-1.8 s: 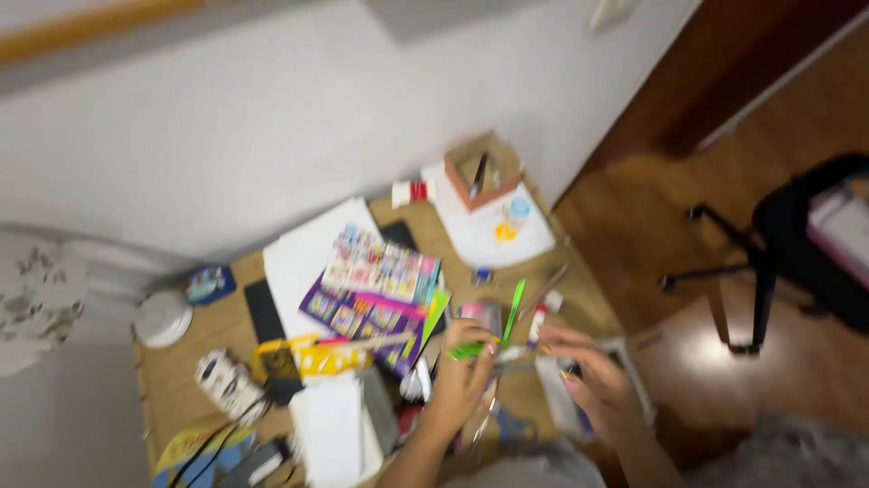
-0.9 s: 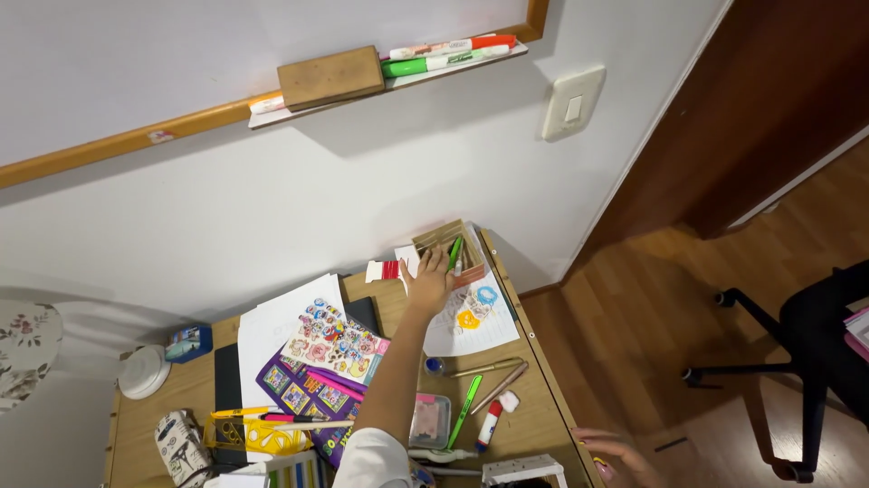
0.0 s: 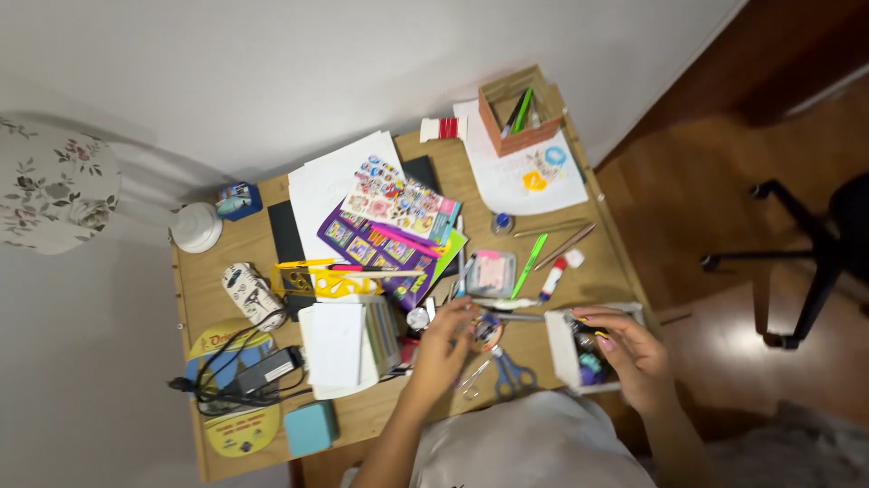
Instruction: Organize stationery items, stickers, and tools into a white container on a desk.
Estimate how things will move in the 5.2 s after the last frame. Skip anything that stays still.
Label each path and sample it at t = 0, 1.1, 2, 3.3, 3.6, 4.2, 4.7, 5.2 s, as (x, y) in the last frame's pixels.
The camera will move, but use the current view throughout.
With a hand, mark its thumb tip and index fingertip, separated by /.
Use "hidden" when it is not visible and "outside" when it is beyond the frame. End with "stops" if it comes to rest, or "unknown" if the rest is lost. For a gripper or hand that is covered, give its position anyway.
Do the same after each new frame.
slim white pen: hidden (471, 252) (560, 410) outside outside outside (634, 482) (551, 374)
left hand: (468, 330)/(472, 314) (414, 386)/(423, 375) (530, 382)/(537, 370) outside outside outside (585, 482)/(586, 470) (530, 358)/(530, 346)
right hand: (601, 339)/(587, 324) (478, 287)/(492, 276) (579, 451)/(580, 429) outside outside outside outside/(650, 478) (603, 429)/(598, 414)

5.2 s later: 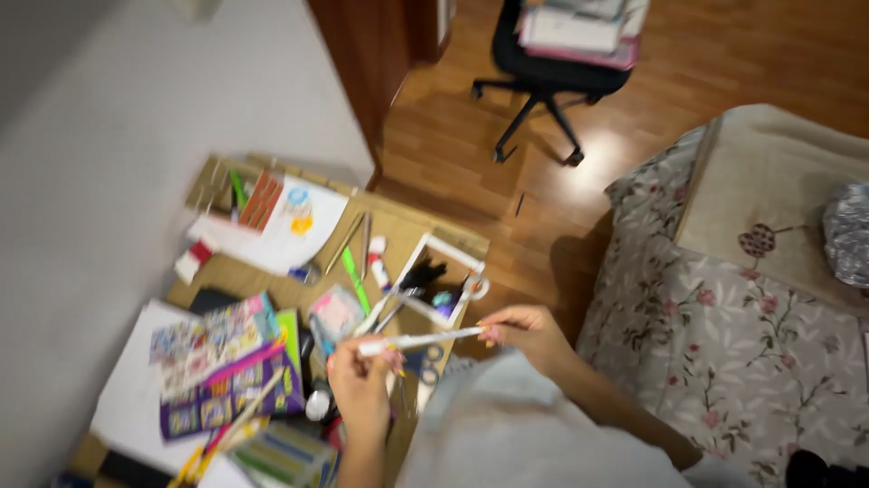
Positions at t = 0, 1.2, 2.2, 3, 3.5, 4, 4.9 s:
slim white pen: (422, 339) (480, 253) (444, 268) hidden hidden hidden hidden
orange panda toy: (325, 383) (325, 383) (325, 383) (390, 338) (393, 348) outside (351, 487)
left hand: (390, 348)/(384, 338) (446, 296)/(445, 287) (378, 338)/(372, 325) (426, 342)/(365, 327) (424, 346)/(355, 341) outside (379, 486)/outside
right hand: (495, 335)/(486, 327) (516, 225)/(506, 218) (456, 265)/(450, 255) (449, 308)/(443, 301) (453, 318)/(446, 309) (442, 339)/(431, 334) (424, 359)/(418, 351)

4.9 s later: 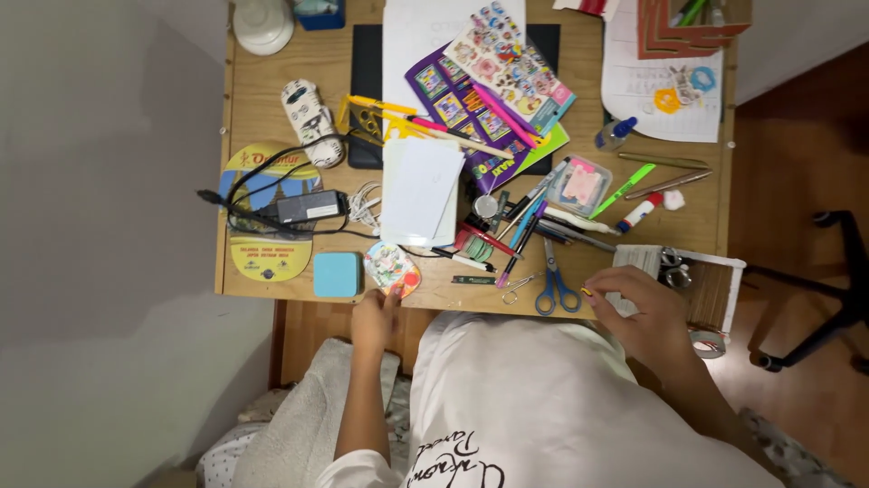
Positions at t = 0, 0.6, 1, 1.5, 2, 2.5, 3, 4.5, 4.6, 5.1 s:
black and white marker: (463, 260) (483, 261) (496, 262) (535, 256) (525, 317) (515, 329) (506, 259) (613, 15) (620, 17) (663, 29)
left hand: (397, 290)/(392, 308) (476, 272)/(488, 263) (503, 280)/(509, 259) (521, 244)/(509, 208) (518, 322)/(521, 297) (511, 338)/(506, 324) (509, 271)/(502, 254) (619, 31)/(619, 26) (625, 33)/(621, 36) (513, 21)/outside
right hand: (589, 295)/(594, 287) (616, 307)/(620, 297) (612, 306)/(615, 297) (591, 309)/(576, 294) (562, 335)/(560, 325) (564, 335)/(573, 332) (639, 292)/(638, 264) (596, 267)/(597, 257) (601, 253)/(603, 243) (600, 246)/(599, 229)

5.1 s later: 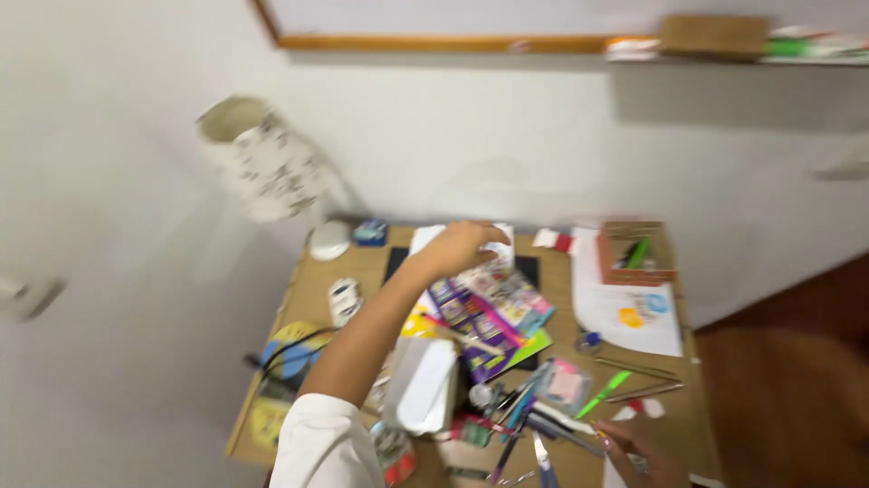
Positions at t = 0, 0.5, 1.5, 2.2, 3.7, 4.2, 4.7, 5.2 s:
yellow pen: hidden hidden (547, 398) (595, 409) (628, 240) stops
pale blue-gray pen: (536, 377) (536, 377) (536, 377) (536, 377) (536, 377) (540, 368) (555, 373) (694, 470)
left hand: (495, 259)/(513, 243) (412, 328)/(416, 313) (538, 420)/(546, 397) (567, 386)/(568, 375) (516, 437)/(514, 430) (520, 394)/(519, 374) (540, 387)/(534, 374) (681, 479)/(684, 470)
right hand: (607, 447)/(602, 427) (590, 445)/(586, 427) (614, 460)/(605, 436) (667, 473)/(649, 455) outside/(691, 486) outside outside outside

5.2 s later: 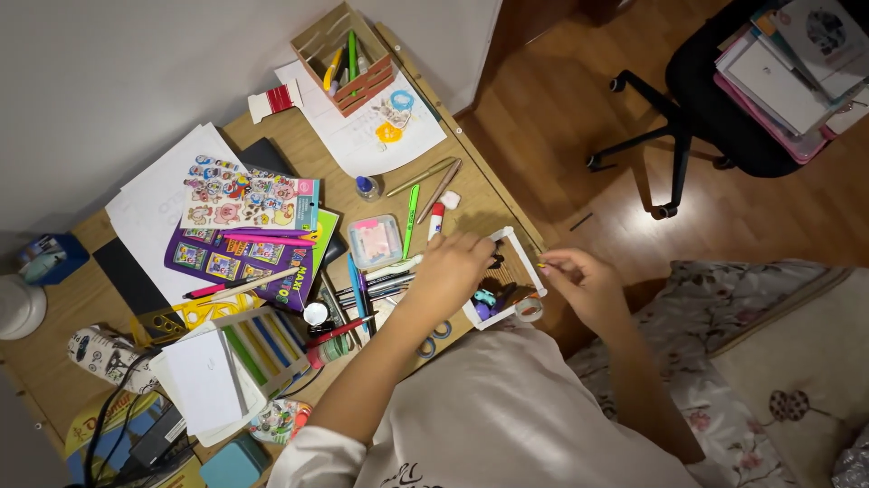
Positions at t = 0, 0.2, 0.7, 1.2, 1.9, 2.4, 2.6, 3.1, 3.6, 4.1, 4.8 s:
chunky cream pen: (394, 268) (394, 268) (394, 268) (394, 268) (414, 247) (384, 244) (342, 282) (507, 293) (501, 288) (491, 290) (471, 324)
left hand: (487, 262)/(487, 253) (481, 260)/(494, 246) (422, 264)/(413, 240) (346, 315)/(336, 301) (427, 248)/(432, 234) (401, 246)/(395, 224) (331, 289)/(304, 274) (512, 306)/(501, 287) (502, 314)/(507, 291) (494, 310)/(490, 294) (470, 356)/(452, 354)
right hand: (546, 271)/(547, 256) (529, 271)/(528, 256) (499, 267)/(499, 246) (499, 258)/(502, 243) (497, 268)/(505, 255) (519, 262)/(526, 249) (552, 251)/(557, 239) (569, 244)/(566, 232) (523, 290)/(501, 285) (512, 290)/(499, 283) (509, 288)/(487, 281)

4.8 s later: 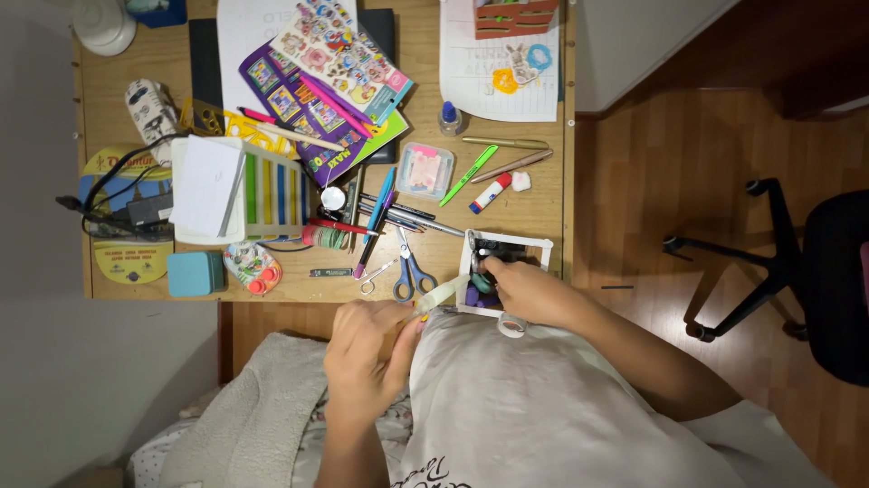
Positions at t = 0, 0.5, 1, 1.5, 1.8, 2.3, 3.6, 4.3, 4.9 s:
chunky cream pen: (440, 294) (472, 284) (478, 280) (477, 279) (476, 273) (476, 273) hidden hidden hidden
left hand: (421, 319)/(406, 308) (471, 301)/(469, 288) (478, 299)/(475, 284) (472, 303)/(466, 276) (453, 309)/(444, 280) (451, 306)/(443, 283) (409, 309)/(422, 277) (401, 241)/(411, 228) (419, 216)/(424, 205)
right hand: (499, 289)/(484, 272) (499, 292)/(493, 275) (501, 301)/(506, 288) (502, 300)/(492, 286) (502, 297)/(491, 283) (494, 301)/(494, 278) (514, 281)/(508, 258) (525, 304)/(526, 283) (529, 310)/(530, 294)

